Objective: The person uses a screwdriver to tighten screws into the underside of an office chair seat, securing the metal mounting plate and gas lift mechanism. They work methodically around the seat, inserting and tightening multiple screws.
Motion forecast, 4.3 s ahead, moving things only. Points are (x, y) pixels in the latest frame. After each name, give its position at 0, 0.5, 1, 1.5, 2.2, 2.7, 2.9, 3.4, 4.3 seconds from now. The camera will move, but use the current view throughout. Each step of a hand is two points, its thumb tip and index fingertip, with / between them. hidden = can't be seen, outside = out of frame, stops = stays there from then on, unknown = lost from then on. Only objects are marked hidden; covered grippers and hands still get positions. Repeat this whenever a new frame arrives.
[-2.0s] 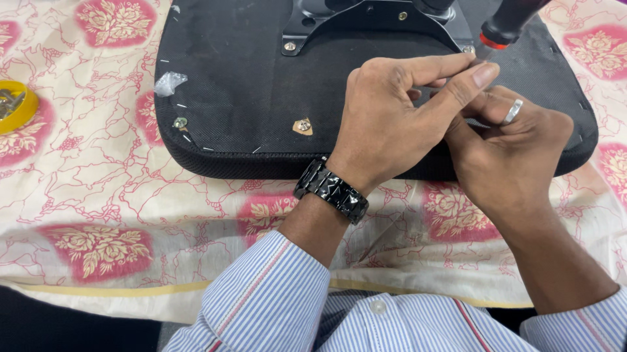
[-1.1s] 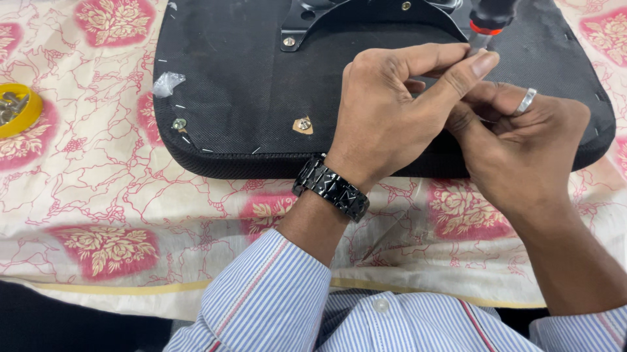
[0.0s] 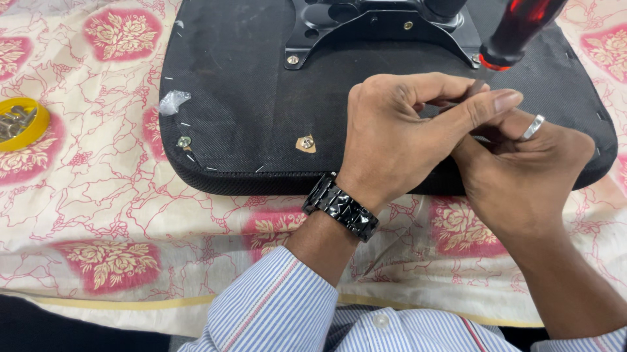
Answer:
red and black screwdriver: (496, 61) (511, 51) (510, 39) (498, 44) (509, 40) (521, 38) (532, 47) (548, 49) (531, 24)
left hand: (502, 102)/(484, 102) (499, 91)/(487, 80) (492, 87)/(486, 69) (486, 93)/(479, 81) (484, 96)/(478, 83) (438, 143)/(435, 91) (436, 145)/(437, 108) (434, 137)/(439, 111) (434, 133)/(437, 86)
right hand: (454, 114)/(455, 109) (456, 112)/(452, 104) (458, 108)/(451, 112) (456, 109)/(452, 103) (458, 107)/(455, 104) (451, 111)/(454, 89) (448, 110)/(453, 98) (455, 101)/(461, 83) (469, 83)/(468, 53)

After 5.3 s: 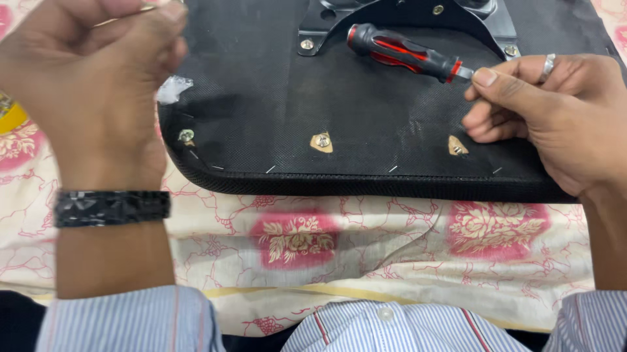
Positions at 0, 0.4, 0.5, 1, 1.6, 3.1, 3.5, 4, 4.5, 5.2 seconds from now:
red and black screwdriver: (451, 69) (443, 61) (444, 58) (446, 56) (442, 60) outside outside (350, 24) (350, 15) (336, 21)
yellow lid holding screws: (10, 113) (10, 113) (10, 113) outside (72, 93) stops
left hand: (164, 21)/(133, 15) (6, 87)/outside (16, 90)/outside (46, 109)/(41, 105) (45, 107)/(54, 110) outside outside outside (350, 5)/outside (334, 22)/outside
right hand: (486, 68)/(477, 89) (473, 63)/(466, 88) (474, 62)/(467, 86) (476, 57)/(468, 83) (471, 64)/(463, 86) (378, 71)/(372, 71) (342, 80)/(338, 71) (331, 85)/(329, 67) (328, 82)/(326, 63) (324, 99)/(321, 80)

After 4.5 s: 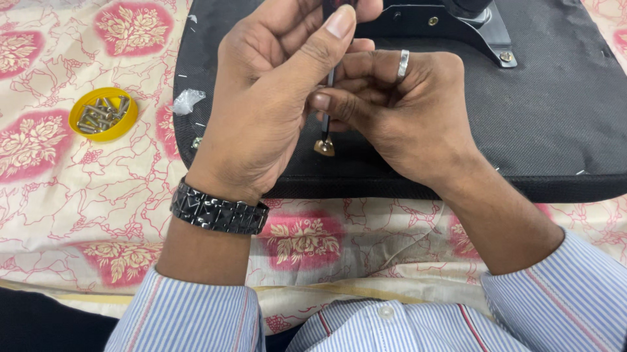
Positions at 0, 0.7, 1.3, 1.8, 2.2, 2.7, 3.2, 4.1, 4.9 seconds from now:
red and black screwdriver: (336, 34) (324, 40) (323, 59) (322, 68) (319, 75) (333, 72) (342, 65) (339, 64) (319, 71)
left hand: (333, 28)/(352, 3) (319, 42)/(338, 3) (338, 68)/(333, 25) (330, 96)/(335, 75) (332, 93)/(329, 85) (330, 102)/(328, 85) (325, 102)/(329, 79) (210, 37)/(206, 5) (326, 98)/(319, 87)
right hand: (320, 92)/(319, 76) (317, 107)/(315, 91) (314, 126)/(312, 109) (328, 124)/(312, 114) (319, 122)/(321, 107) (326, 130)/(319, 117) (334, 129)/(318, 119) (314, 133)/(314, 124) (316, 124)/(314, 119)

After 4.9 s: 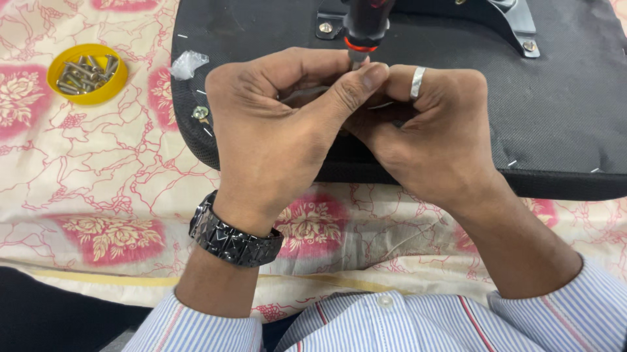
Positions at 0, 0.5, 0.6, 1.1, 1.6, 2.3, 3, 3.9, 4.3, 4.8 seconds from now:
red and black screwdriver: (362, 42) (371, 49) (385, 60) (368, 49) (387, 45) (381, 32) (375, 37) (384, 26) (376, 28) (376, 20)
left hand: (370, 73)/(361, 60) (384, 75)/(374, 62) (388, 87)/(376, 71) (385, 80)/(376, 66) (377, 90)/(377, 73) (370, 78)/(372, 61) (369, 78)/(366, 64) (369, 63)/(388, 54) (372, 65)/(365, 55) (375, 58)/(374, 46)
right hand: (347, 103)/(346, 97) (347, 113)/(345, 110) (344, 111)/(347, 107) (357, 119)/(347, 113) (353, 116)/(342, 109) (355, 107)/(344, 112) (355, 107)/(344, 104) (355, 113)/(339, 105) (364, 101)/(354, 84) (357, 102)/(347, 86)

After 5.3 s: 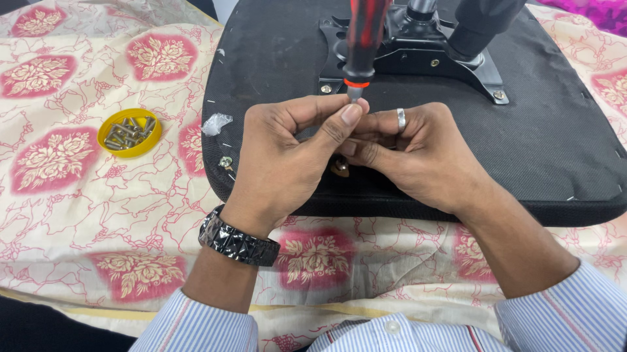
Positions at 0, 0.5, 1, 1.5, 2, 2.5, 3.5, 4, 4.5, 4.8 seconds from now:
red and black screwdriver: (357, 81) (380, 76) (369, 92) (359, 74) (359, 84) (408, 45) (385, 68) (387, 98) (335, 103) (335, 103)
left hand: (354, 112)/(358, 105) (365, 120)/(370, 95) (370, 120)/(368, 104) (357, 110)/(364, 98) (356, 114)/(354, 102) (339, 173)/(323, 141) (349, 168)/(342, 152) (351, 165)/(340, 154) (353, 169)/(336, 150) (318, 168)/(327, 148)
right hand: (349, 149)/(338, 134) (354, 145)/(340, 132) (351, 143)/(347, 136) (349, 141)/(341, 140) (351, 140)/(341, 131) (367, 110)/(357, 100) (395, 125)/(393, 107) (427, 112)/(425, 93) (350, 154)/(347, 130) (342, 169)/(350, 155)

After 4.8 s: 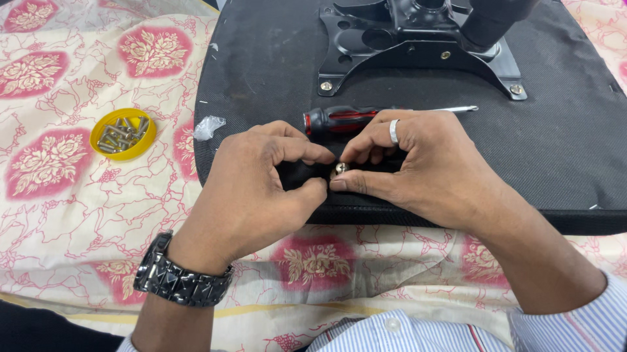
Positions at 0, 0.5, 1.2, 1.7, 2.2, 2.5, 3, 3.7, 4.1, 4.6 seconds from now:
silver screw: (340, 169) (340, 170) (335, 172) (328, 172) (327, 172) (322, 172) (324, 172) (324, 171) (326, 169) (323, 163)
left hand: (313, 183)/(323, 159) (309, 177)/(320, 148) (301, 174)/(312, 147) (294, 173)/(308, 147) (289, 175)/(306, 150) (286, 172)/(303, 145) (283, 172)/(299, 150) (278, 166)/(300, 147) (276, 168)/(300, 145) (289, 178)/(305, 153)
right hand: (340, 182)/(349, 166) (343, 186)/(349, 166) (336, 188)/(317, 148) (328, 188)/(321, 146) (327, 189)/(320, 150) (318, 184)/(303, 151) (320, 192)/(303, 128) (327, 183)/(308, 151) (328, 182)/(310, 145) (332, 167)/(313, 128)

